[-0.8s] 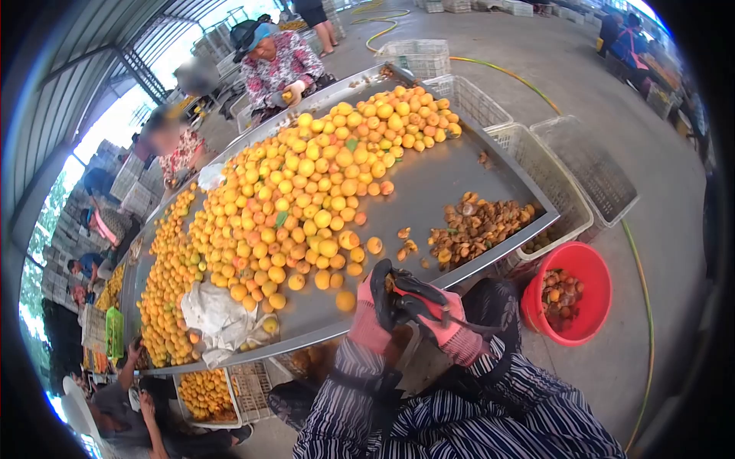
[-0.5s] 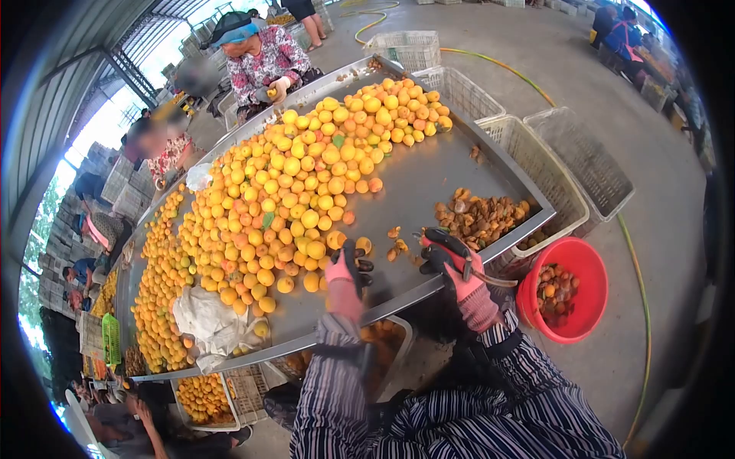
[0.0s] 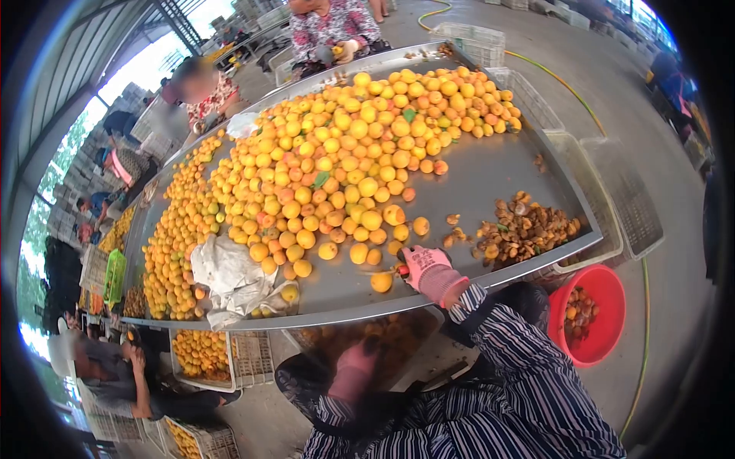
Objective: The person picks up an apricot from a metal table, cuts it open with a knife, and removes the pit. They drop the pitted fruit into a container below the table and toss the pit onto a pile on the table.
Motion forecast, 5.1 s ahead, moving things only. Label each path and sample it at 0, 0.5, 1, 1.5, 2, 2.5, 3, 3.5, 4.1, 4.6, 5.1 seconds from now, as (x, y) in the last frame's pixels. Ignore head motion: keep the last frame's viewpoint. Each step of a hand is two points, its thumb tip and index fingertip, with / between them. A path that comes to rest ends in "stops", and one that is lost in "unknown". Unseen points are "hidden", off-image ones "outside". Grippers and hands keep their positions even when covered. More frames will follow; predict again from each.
curved knife with red handle: (400, 271) (403, 351) (392, 374) (380, 392) (381, 381) (386, 376) (380, 368) (384, 360) (369, 375) (360, 374) (352, 347)
apricot: hidden (361, 328) (351, 373) (338, 384) (349, 376) (358, 369) (346, 364) (351, 367) (334, 367) (324, 363) (344, 383)
left hand: (382, 349)/(372, 339) (359, 343)/(369, 316) (334, 381)/(350, 351) (327, 390)/(342, 362) (337, 388)/(348, 365) (346, 372)/(359, 349) (346, 373)/(344, 340) (340, 374)/(358, 351) (318, 368)/(341, 343) (308, 362)/(332, 343) (324, 379)/(346, 372)
right hand: (407, 275)/(409, 257) (403, 350)/(395, 312) (414, 397)/(400, 376) (403, 412)/(384, 393) (401, 400)/(392, 385) (401, 391)/(396, 376) (393, 384)/(387, 369) (394, 384)/(391, 357) (386, 394)/(385, 367) (373, 390)/(367, 381) (361, 377)/(352, 361)

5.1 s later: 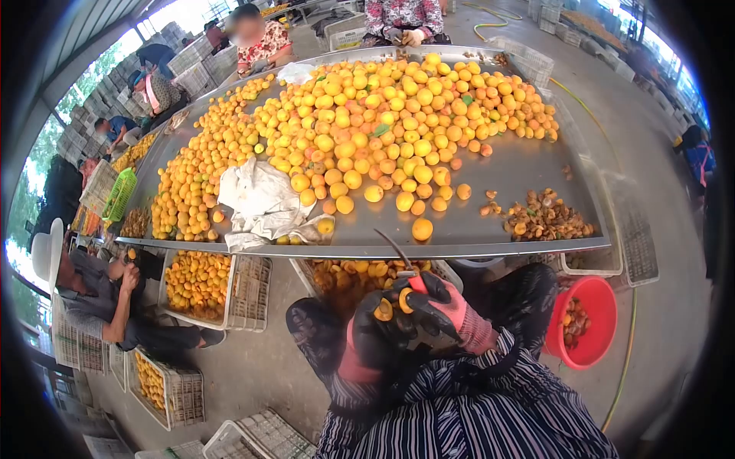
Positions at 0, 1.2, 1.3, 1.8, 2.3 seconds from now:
curved knife with red handle: (409, 267) (488, 296) (493, 290) (509, 241) (524, 234)
apricot: (393, 305) (404, 290) (411, 286) (446, 253) (461, 251)
apricot pit: hidden hidden hidden (460, 249) (498, 203)
left hand: (375, 296)/(398, 292) (389, 274)/(411, 274) (413, 277)/(412, 266) (452, 255)/(453, 244) (459, 237)/(462, 243)
right hand: (414, 299)/(403, 285) (453, 306)/(446, 288) (459, 298)/(451, 281) (501, 241)/(489, 237) (506, 224)/(506, 214)

